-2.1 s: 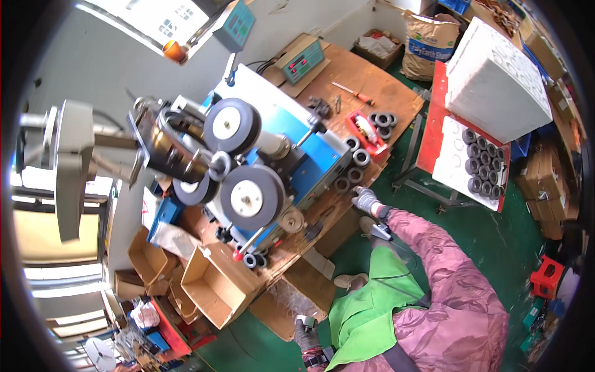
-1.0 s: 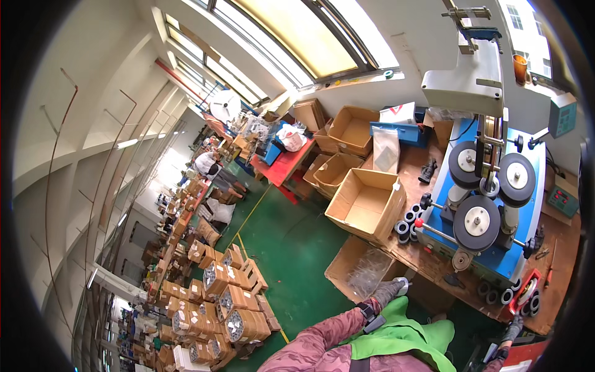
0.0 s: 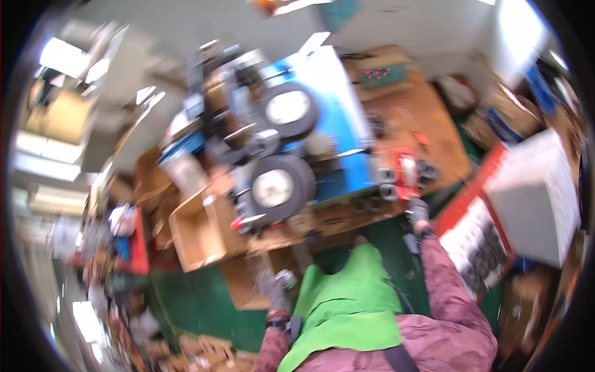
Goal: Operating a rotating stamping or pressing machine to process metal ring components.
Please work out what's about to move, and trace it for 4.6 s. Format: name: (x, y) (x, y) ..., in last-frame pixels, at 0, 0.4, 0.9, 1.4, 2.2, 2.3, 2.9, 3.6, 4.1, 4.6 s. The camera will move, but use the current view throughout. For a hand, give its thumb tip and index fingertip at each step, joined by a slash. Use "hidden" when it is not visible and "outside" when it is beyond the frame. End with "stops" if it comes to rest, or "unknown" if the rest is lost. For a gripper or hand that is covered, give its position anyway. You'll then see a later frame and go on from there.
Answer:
silver metal ring: (285, 279) (283, 297) (289, 341) (288, 352) (292, 348) (292, 348) (293, 350) (297, 346) (297, 351) (300, 352)
left hand: (283, 278)/(281, 272) (279, 295)/(283, 292) (288, 340)/(289, 337) (285, 352)/(287, 348) (289, 349)/(289, 344) (289, 349)/(290, 344) (290, 351)/(291, 346) (293, 346)/(295, 342) (293, 351)/(294, 346) (297, 352)/(298, 347)
right hand: (411, 198)/(409, 208) (408, 191)/(407, 190) (387, 222)/(389, 226) (309, 282)/(310, 282) (313, 298)/(315, 298) (314, 298)/(315, 297) (314, 303)/(315, 303) (316, 303)/(319, 302) (317, 305)/(320, 304) (318, 310)/(321, 311)

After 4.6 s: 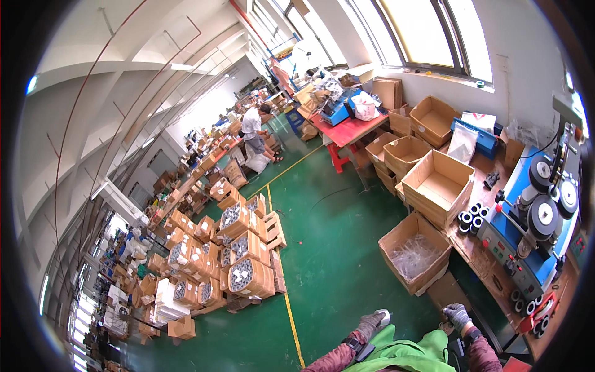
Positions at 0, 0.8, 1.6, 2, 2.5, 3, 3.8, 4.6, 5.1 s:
silver metal ring: (382, 317) (389, 320) (386, 320) (372, 323) (361, 310) (340, 275) (288, 231) (280, 217) (268, 185)
left hand: (384, 314)/(385, 313) (390, 316)/(392, 316) (388, 316)/(390, 316) (373, 318)/(375, 318) (360, 306)/(363, 306) (338, 273)/(340, 273) (289, 230)/(291, 230) (281, 216)/(282, 216) (268, 185)/(269, 184)
right hand: (444, 311)/(444, 313) (444, 314)/(444, 316) (437, 316)/(437, 318) (415, 315)/(416, 316) (384, 300)/(385, 302) (356, 257)/(357, 258) (289, 223)/(291, 222) (281, 212)/(285, 213) (276, 179)/(278, 180)

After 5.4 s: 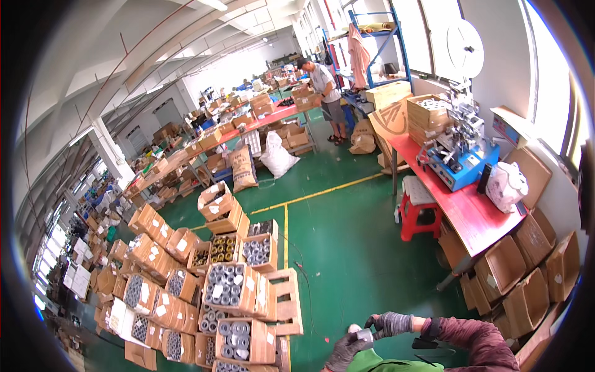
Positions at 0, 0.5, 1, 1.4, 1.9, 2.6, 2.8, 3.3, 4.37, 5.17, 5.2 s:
silver metal ring: (364, 338) (340, 253) (316, 182) (308, 155) (288, 130) (291, 121) (290, 121) (286, 115) (297, 112) (310, 110) (310, 109)
left hand: (365, 341)/(366, 336) (338, 252)/(335, 251) (311, 182)/(315, 185) (300, 155)/(307, 156) (282, 131)/(287, 131) (287, 121)/(291, 123) (286, 121)/(290, 123) (285, 116)/(287, 117) (295, 113)/(297, 116) (307, 110)/(307, 112) (308, 109)/(307, 111)
right hand: (372, 339)/(369, 326) (343, 256)/(340, 248) (318, 183)/(315, 179) (312, 149)/(311, 149) (297, 127)/(297, 127) (294, 115)/(295, 115) (296, 115)/(297, 114) (286, 115)/(286, 112) (293, 112)/(299, 110) (306, 109)/(313, 111) (306, 109)/(313, 110)

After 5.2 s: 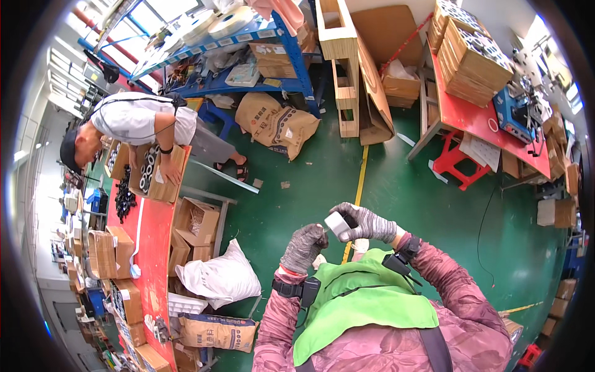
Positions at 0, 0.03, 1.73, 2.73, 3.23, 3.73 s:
silver metal ring: (337, 224) (337, 224) (225, 234) hidden hidden hidden
left hand: (320, 232)/(321, 234) (319, 230)/(322, 234) (225, 249)/(222, 235) (154, 190)/(152, 190) (159, 193)/(153, 189) (161, 192)/(155, 188)
right hand: (342, 242)/(334, 215) (342, 241)/(334, 215) (231, 248)/(215, 234) (257, 212)/(261, 212) (244, 221)/(247, 220) (239, 221)/(243, 221)

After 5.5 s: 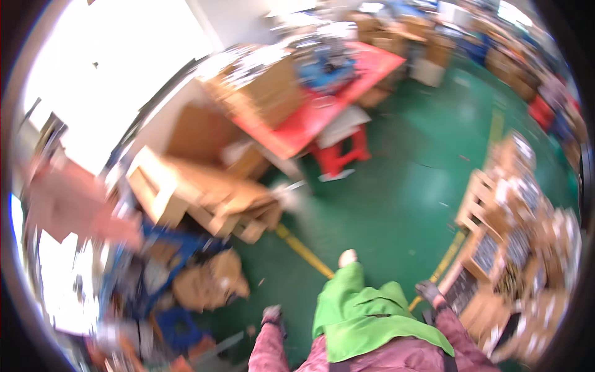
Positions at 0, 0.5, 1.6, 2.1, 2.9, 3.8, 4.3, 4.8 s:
left hand: (282, 312)/(280, 312) (364, 165)/(363, 169) (439, 71)/(437, 72) (439, 72)/(436, 73) (445, 32)/(445, 34) (425, 24)/(426, 29) stops
right hand: (419, 290)/(420, 291) (429, 312)/(428, 313) (496, 143)/(497, 145) (499, 89)/(499, 89) (497, 76)/(497, 77) (464, 35)/(465, 36) (449, 24)/(449, 25) (445, 26)/(446, 27)

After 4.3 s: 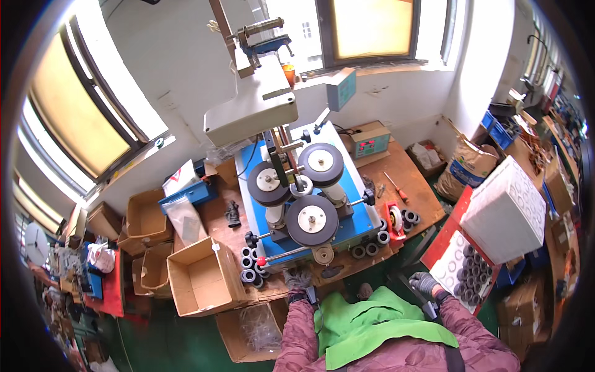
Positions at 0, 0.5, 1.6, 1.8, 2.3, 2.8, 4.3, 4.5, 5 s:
roller lever with red knob: (261, 260) (261, 260) (261, 260) (261, 260) (261, 260) (261, 260) (261, 260) (266, 260) (325, 315)
left hand: (283, 268)/(295, 264) (284, 269)/(294, 266) (283, 270)/(295, 268) (284, 268)/(293, 266) (286, 270)/(294, 268) (284, 270)/(294, 269) (282, 270)/(270, 254) (278, 258)/(271, 256) (332, 314)/(320, 320)
right hand: (411, 283)/(412, 281) (414, 264)/(416, 266) (415, 281)/(416, 285) (416, 280)/(416, 283) (417, 272)/(416, 275) (413, 254)/(413, 255) (318, 194)/(318, 195) (312, 193)/(314, 198) (310, 194)/(309, 202)

